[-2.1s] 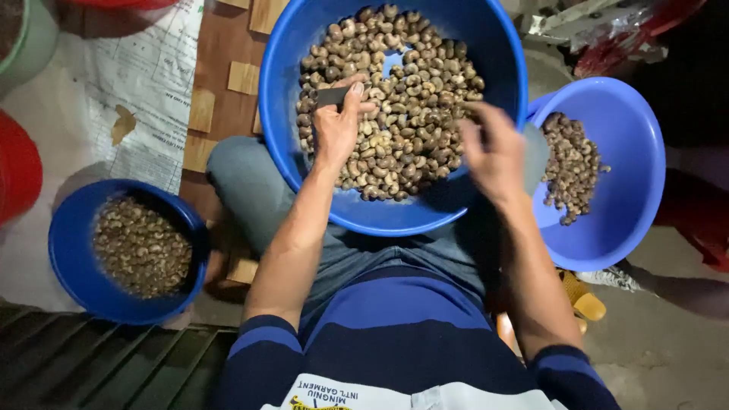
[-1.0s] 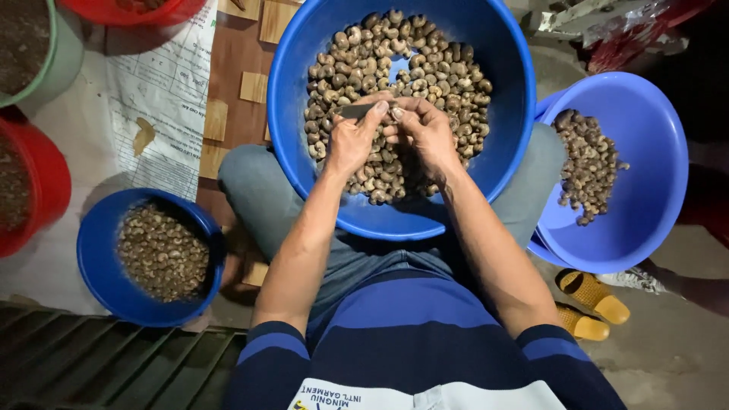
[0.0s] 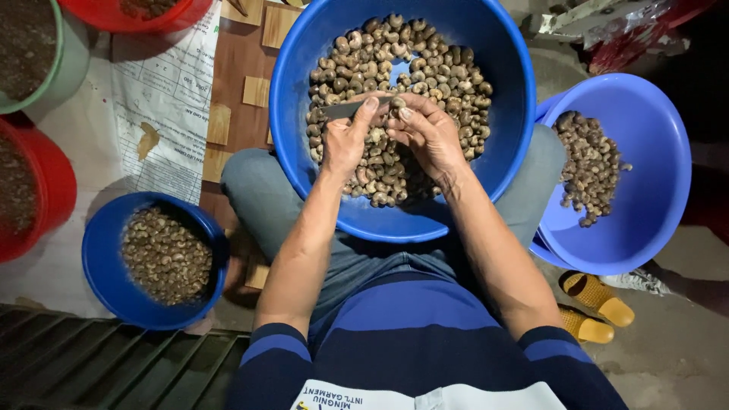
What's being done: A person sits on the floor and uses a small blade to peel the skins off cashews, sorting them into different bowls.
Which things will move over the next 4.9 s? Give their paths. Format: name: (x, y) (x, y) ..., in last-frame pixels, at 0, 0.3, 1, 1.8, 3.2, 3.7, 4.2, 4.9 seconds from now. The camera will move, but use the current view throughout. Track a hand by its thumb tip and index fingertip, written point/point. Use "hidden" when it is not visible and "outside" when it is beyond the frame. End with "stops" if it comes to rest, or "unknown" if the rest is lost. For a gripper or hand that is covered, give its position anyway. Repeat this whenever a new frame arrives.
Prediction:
small metal blade: (345, 110) (348, 111) (360, 113) (333, 97) (365, 121) (357, 118) (360, 121) (361, 122)
cashew nut: (398, 104) (399, 105) (413, 112) hidden hidden hidden hidden hidden
left hand: (376, 101)/(387, 95) (379, 106)/(392, 100) (384, 108)/(390, 104) (355, 102)/(362, 89) (388, 124)/(397, 118) (387, 116)/(397, 111) stops
right hand: (406, 111)/(403, 99) (406, 112)/(403, 98) (408, 122)/(414, 100) (593, 161)/(602, 155) (404, 123)/(408, 108) (409, 121)/(409, 108) (402, 129)/(408, 110) (404, 128)/(410, 113)

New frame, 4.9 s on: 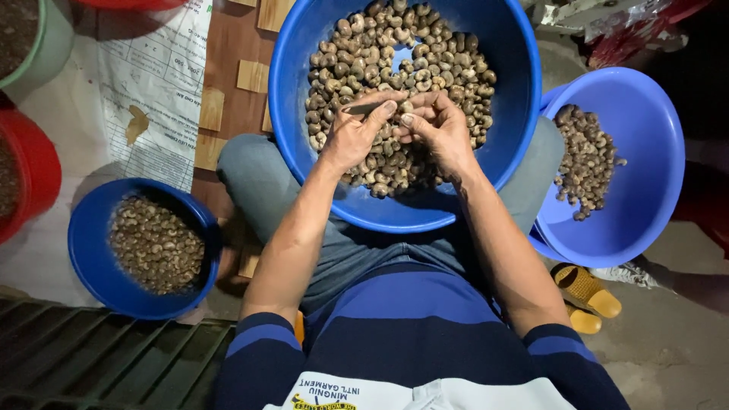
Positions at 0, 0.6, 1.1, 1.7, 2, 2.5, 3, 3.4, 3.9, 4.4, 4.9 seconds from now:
small metal blade: (364, 108) (359, 103) (319, 86) (300, 87) (293, 88) (314, 87) (341, 96) (362, 107) (359, 109) (361, 106) (327, 92)
cashew nut: hidden hidden hidden hidden hidden hidden (401, 106) (401, 106) (403, 101) (402, 108) (527, 93)
left hand: (394, 104)/(404, 97) (388, 101)/(399, 95) (347, 78)/(353, 64) (324, 75)/(330, 63) (323, 76)/(325, 61) (343, 80)/(345, 71) (372, 93)/(377, 84) (393, 104)/(397, 98) (398, 108)/(401, 102) (395, 107)/(400, 102) (357, 87)/(358, 76)
right hand: (407, 116)/(413, 101) (413, 112)/(417, 102) (579, 148)/(593, 155) (420, 111)/(415, 102) (348, 121)/(333, 98) (380, 155)/(371, 141) (413, 108)/(412, 93) (404, 113)/(406, 95) (404, 108)/(408, 93) (396, 116)/(409, 95) (519, 100)/(537, 86)

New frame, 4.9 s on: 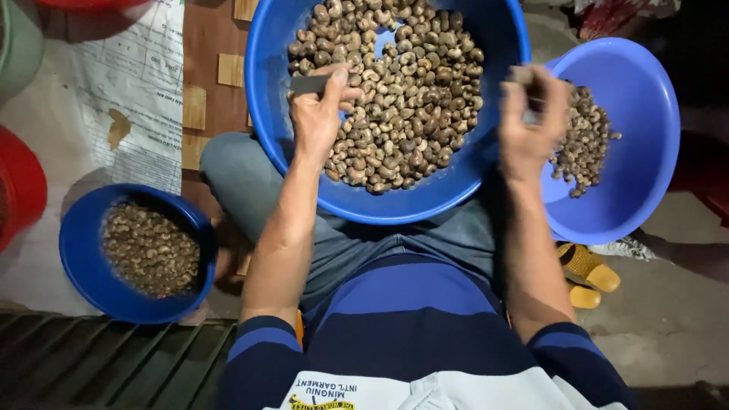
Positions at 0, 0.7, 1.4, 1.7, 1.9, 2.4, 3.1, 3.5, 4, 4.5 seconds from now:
small metal blade: (312, 83) (314, 82) (332, 89) (353, 99) (350, 94) (350, 99) (349, 99) (350, 104) (348, 104) (322, 87)
cashew nut: hidden hidden (391, 83) (394, 95) (393, 92) (389, 99) (389, 98) (395, 100) (391, 99) hidden
left hand: (343, 77)/(344, 65) (342, 82)/(343, 67) (361, 86)/(367, 73) (379, 102)/(386, 89) (374, 96)/(381, 83) (378, 102)/(386, 92) (377, 101)/(383, 89) (382, 104)/(387, 93) (379, 105)/(387, 92) (348, 79)/(354, 68)
right hand: (510, 83)/(528, 67) (439, 117)/(434, 93) (400, 86)/(392, 82) (403, 84)/(387, 82) (390, 102)/(387, 74) (387, 113)/(385, 78) (390, 113)/(388, 83) (397, 110)/(390, 87) (398, 103)/(381, 88) (608, 105)/(608, 98)

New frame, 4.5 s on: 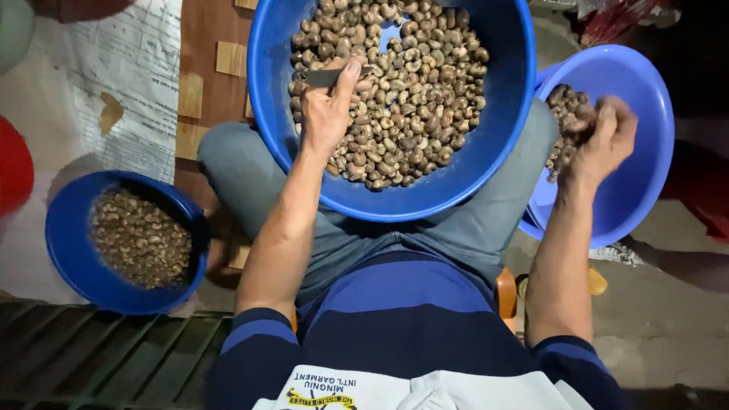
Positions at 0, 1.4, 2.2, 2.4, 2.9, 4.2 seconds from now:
small metal blade: (325, 77) (322, 77) (341, 83) (342, 84) (345, 85) (346, 88)
left hand: (353, 70)/(359, 59) (350, 69)/(353, 55) (371, 83)/(377, 69) (371, 82)/(377, 69) (372, 84)/(376, 69) (377, 91)/(381, 73)
right hand: (610, 108)/(610, 101) (383, 96)/(378, 77) (388, 88)/(385, 64) (385, 93)/(384, 63) (387, 97)/(385, 67) (396, 85)/(377, 72)

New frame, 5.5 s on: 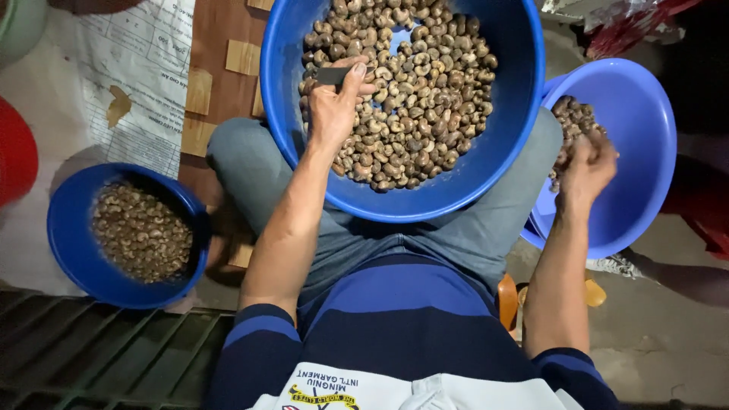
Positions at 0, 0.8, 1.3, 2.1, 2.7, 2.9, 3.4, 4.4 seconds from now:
small metal blade: (334, 75) (336, 71) (353, 85) (350, 80) (351, 83) (350, 83) (352, 82) (359, 91)
left hand: (360, 72)/(361, 60) (359, 70)/(363, 58) (384, 89)/(392, 72) (380, 81)/(391, 66) (382, 86)/(391, 72) (380, 84)/(387, 69) (380, 81)/(388, 69) (386, 94)/(396, 87)
right hand: (579, 142)/(593, 132) (388, 127)/(383, 109) (405, 87)/(393, 65) (408, 89)/(398, 62) (406, 90)/(392, 68) (404, 90)/(391, 68) (401, 90)/(397, 66) (394, 100)/(406, 83)

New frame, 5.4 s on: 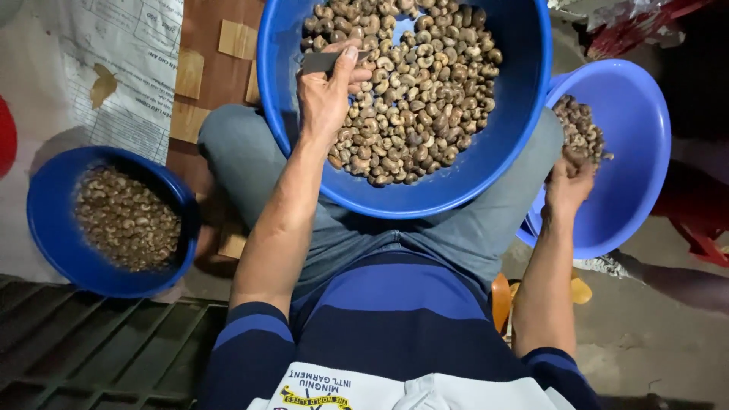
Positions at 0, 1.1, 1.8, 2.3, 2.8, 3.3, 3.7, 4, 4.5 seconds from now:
small metal blade: (323, 61) (291, 58) (356, 74) (353, 73) (357, 73) (351, 70) (354, 71) (337, 62) (336, 62)
cashew nut: hidden (397, 74) (398, 68) (395, 74) (398, 74) (398, 71) (400, 73) (497, 57) hidden
left hand: (353, 57)/(353, 43) (327, 43)/(344, 52) (386, 77)/(395, 63) (381, 75)/(389, 62) (387, 76)/(396, 64) (382, 69)/(391, 58) (384, 71)/(393, 59) (366, 59)/(374, 52) (363, 60)/(366, 48)
right hand: (559, 159)/(565, 152) (399, 80)/(399, 66) (405, 78)/(405, 56) (396, 85)/(400, 61) (396, 84)/(401, 57) (402, 84)/(404, 58) (401, 86)/(405, 57) (487, 68)/(503, 49) (565, 156)/(576, 149)

